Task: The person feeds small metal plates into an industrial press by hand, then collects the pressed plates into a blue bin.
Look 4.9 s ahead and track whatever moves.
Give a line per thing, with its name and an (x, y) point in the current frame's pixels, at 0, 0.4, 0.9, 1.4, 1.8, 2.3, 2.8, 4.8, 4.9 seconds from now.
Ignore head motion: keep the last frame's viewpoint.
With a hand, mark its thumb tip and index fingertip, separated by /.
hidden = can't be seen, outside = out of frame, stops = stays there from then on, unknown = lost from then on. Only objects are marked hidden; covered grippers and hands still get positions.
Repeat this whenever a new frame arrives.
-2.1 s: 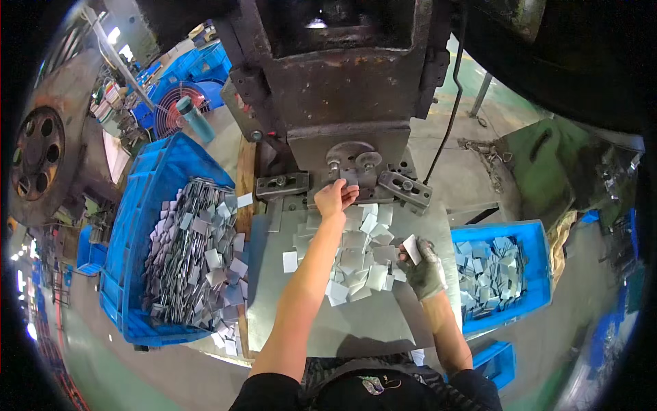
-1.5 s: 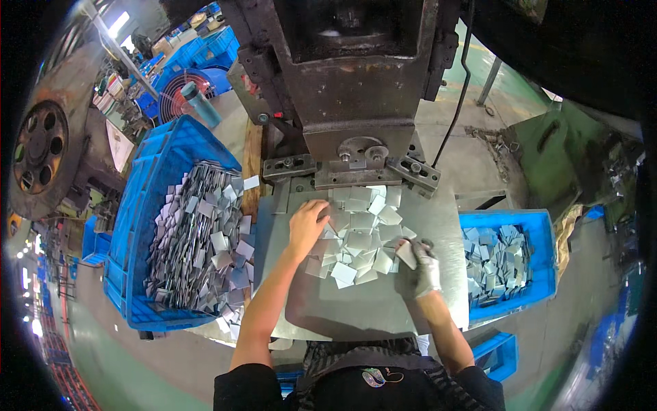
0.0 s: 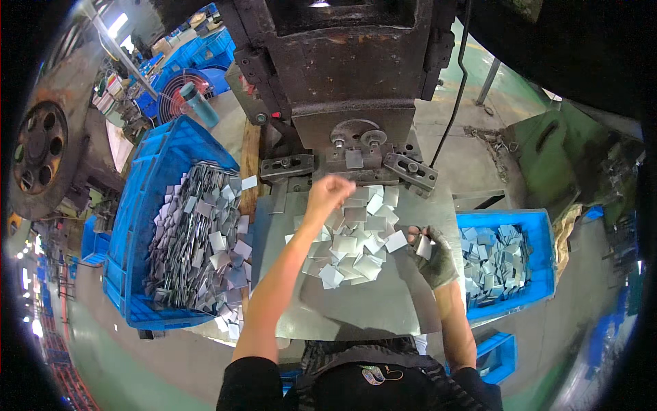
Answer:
stack of small metal plates: (424, 248) (401, 235) (369, 197) (398, 238) (410, 247) (365, 181) (405, 239) (408, 239) (424, 239)
small metal plate: (354, 158) (354, 158) (364, 174) hidden hidden hidden hidden hidden hidden
small metal plate: hidden hidden (340, 166) (349, 158) (351, 162) (360, 160) (409, 227) hidden hidden
small metal plate: hidden hidden hidden hidden (328, 224) (335, 181) (351, 160) hidden hidden
left hand: (353, 192)/(348, 191) (331, 241)/(325, 229) (331, 172)/(334, 177) (342, 161)/(344, 167) (333, 234)/(329, 217) (324, 182)/(324, 187) (346, 162)/(348, 166) (345, 163)/(345, 168) (353, 173)/(349, 177)
right hand: (433, 230)/(426, 231) (412, 218)/(402, 220) (372, 177)/(369, 177) (408, 221)/(399, 223) (419, 230)/(415, 235) (365, 163)/(366, 162) (414, 217)/(402, 216) (420, 221)/(413, 223) (435, 222)/(429, 224)

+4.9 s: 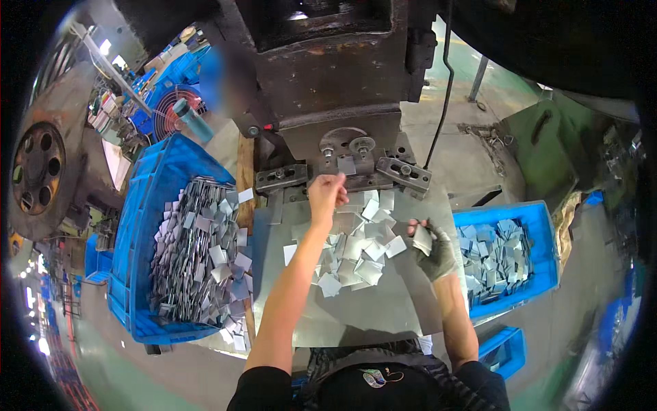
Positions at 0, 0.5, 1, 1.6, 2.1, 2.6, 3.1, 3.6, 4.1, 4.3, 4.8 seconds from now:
stack of small metal plates: (422, 240) (414, 228) (353, 194) (413, 241) (421, 241) (399, 241) (360, 188) (390, 235) (403, 247) (400, 246) (407, 251)
small metal plate: (346, 165) (346, 165) (347, 173) (416, 229) hidden hidden hidden hidden hidden hidden hidden
small metal plate: hidden hidden (326, 181) (344, 167) (346, 166) (346, 166) (350, 167) (391, 220) hidden hidden hidden
left hand: (347, 180)/(344, 184) (370, 233)/(363, 222) (321, 185)/(323, 190) (338, 172)/(341, 174) (347, 180)/(344, 184) (357, 270)/(357, 251) (332, 237)/(326, 231) (338, 174)/(342, 178) (342, 165)/(343, 172) (337, 166)/(339, 174) (336, 236)/(336, 227)
right hand: (431, 222)/(426, 225) (423, 209)/(416, 210) (360, 178)/(360, 176) (422, 220)/(412, 220) (432, 224)/(426, 227) (401, 227)/(397, 222) (358, 166)/(356, 170) (398, 212)/(387, 212) (410, 225)/(393, 227) (412, 226)/(397, 229) (418, 227)/(415, 240)

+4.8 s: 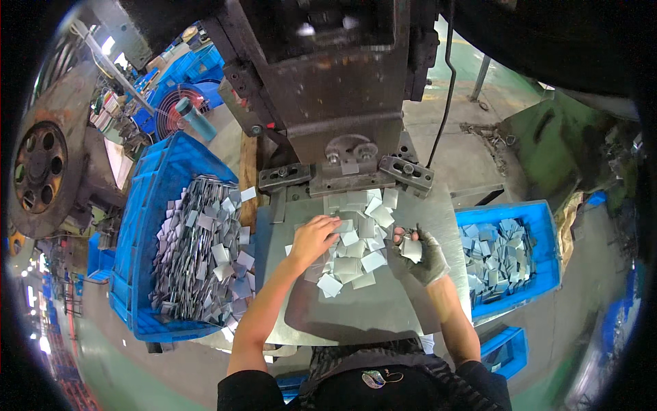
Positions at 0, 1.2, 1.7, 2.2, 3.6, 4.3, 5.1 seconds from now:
stack of small metal plates: (412, 250) (395, 235) (395, 239) (401, 240) (413, 244) (385, 210) (408, 241)
small metal plate: hidden (350, 164) (350, 165) (350, 165) (414, 224) hidden hidden
small metal plate: hidden hidden hidden hidden (354, 166) (351, 165) (411, 226)
small metal plate: hidden hidden hidden hidden hidden (350, 217) (351, 162)
left hand: (341, 234)/(341, 225) (345, 164)/(347, 170) (344, 209)/(343, 210) (354, 238)/(351, 224) (341, 172)/(342, 177) (346, 216)/(338, 216) (344, 164)/(347, 167)
right hand: (422, 226)/(419, 239) (397, 213)/(399, 214) (396, 216)/(397, 217) (413, 219)/(402, 221) (423, 218)/(416, 217) (389, 185)/(382, 191) (420, 214)/(410, 213)

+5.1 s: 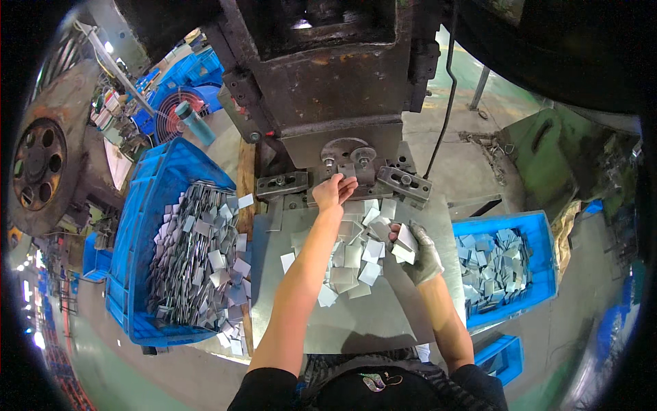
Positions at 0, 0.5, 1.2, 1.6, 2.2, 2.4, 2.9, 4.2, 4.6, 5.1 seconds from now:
stack of small metal plates: (403, 252) (411, 254) (399, 238) (360, 207) (454, 239) (506, 238) hidden hidden hidden hidden
small metal plate: hidden hidden hidden (330, 184) (348, 175) (348, 175) (348, 175) (380, 226) (420, 252) (355, 204)
left hand: (340, 174)/(343, 177) (338, 177)/(340, 183) (358, 246)/(355, 241) (326, 189)/(328, 193) (341, 186)/(341, 191) (370, 242)/(366, 235) (372, 255)/(371, 245) (338, 177)/(340, 187) (356, 272)/(360, 250) (324, 227)/(318, 230)
right hand: (415, 225)/(406, 224) (422, 233)/(416, 237) (403, 215)/(397, 219) (365, 187)/(366, 186) (468, 224)/(459, 222) (516, 234)/(511, 229) (479, 213)/(475, 207) (393, 228)/(391, 227) (431, 240)/(427, 239) (362, 185)/(355, 190)

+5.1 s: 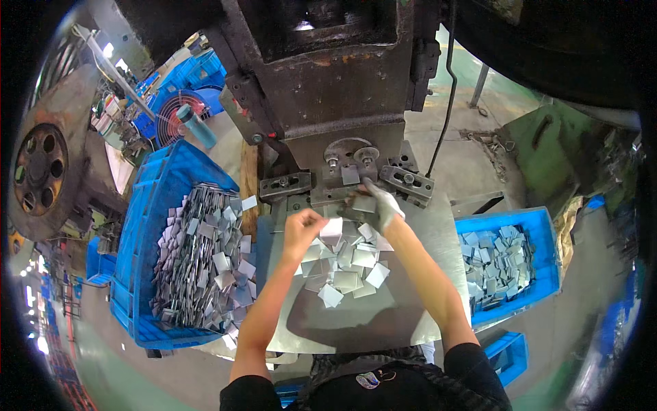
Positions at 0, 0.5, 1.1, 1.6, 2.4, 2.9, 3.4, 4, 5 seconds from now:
small metal plate: (350, 175) (399, 215) hidden hidden hidden hidden hidden hidden hidden
small metal plate: (331, 227) (355, 175) (353, 174) (353, 174) (406, 212) hidden hidden hidden hidden
stack of small metal plates: hidden (399, 234) (426, 251) (413, 245) (407, 231) (413, 254) (421, 258) (391, 228) (427, 266)
small metal plate: hidden hidden hidden hidden (349, 227) (355, 177) (354, 175) (354, 175) (432, 253)
left hand: (333, 226)/(327, 228) (349, 178)/(349, 182) (354, 238)/(356, 216) (365, 226)/(367, 211) (346, 236)/(339, 229) (351, 178)/(355, 183) (343, 196)/(340, 199) (345, 244)/(336, 226) (350, 176)/(352, 179)
right hand: (369, 184)/(363, 189) (412, 215)/(402, 213) (437, 236)/(423, 236) (425, 229)/(419, 233) (414, 215)/(409, 212) (423, 239)/(409, 238) (430, 246)/(420, 244) (396, 206)/(385, 209) (440, 247)/(428, 247)

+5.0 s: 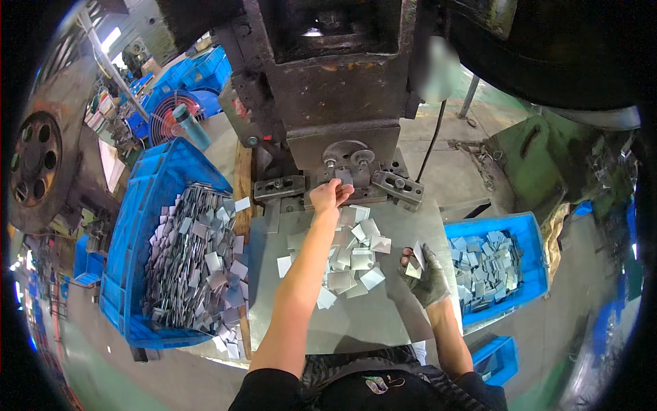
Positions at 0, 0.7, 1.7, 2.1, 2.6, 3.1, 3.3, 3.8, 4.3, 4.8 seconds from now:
stack of small metal plates: (414, 267) (407, 267) (397, 243) (398, 254) (402, 262) (391, 255) (385, 246) (362, 215) (398, 241) (415, 255)
small metal plate: (344, 177) (344, 179) (397, 225) hidden hidden hidden hidden hidden hidden hidden
small metal plate: hidden hidden (343, 179) (339, 178) (344, 179) (344, 179) (344, 179) (344, 179) (393, 219) hidden
small metal plate: hidden hidden hidden hidden (322, 246) (320, 228) (317, 218) (315, 207) (343, 179) (343, 179)
left hand: (338, 180)/(340, 183) (319, 231)/(317, 215) (336, 181)/(339, 185) (334, 181)/(335, 186) (323, 256)/(315, 235) (316, 227)/(311, 230) (308, 221)/(306, 228) (306, 212)/(308, 217) (338, 182)/(340, 187) (331, 240)/(329, 224)
right hand: (426, 248)/(415, 248) (416, 250)/(409, 253) (404, 224)/(395, 222) (408, 236)/(399, 239) (410, 244)/(404, 248) (396, 235)/(391, 240) (390, 227)/(385, 233) (363, 194)/(355, 200) (406, 220)/(399, 219) (422, 240)/(412, 241)

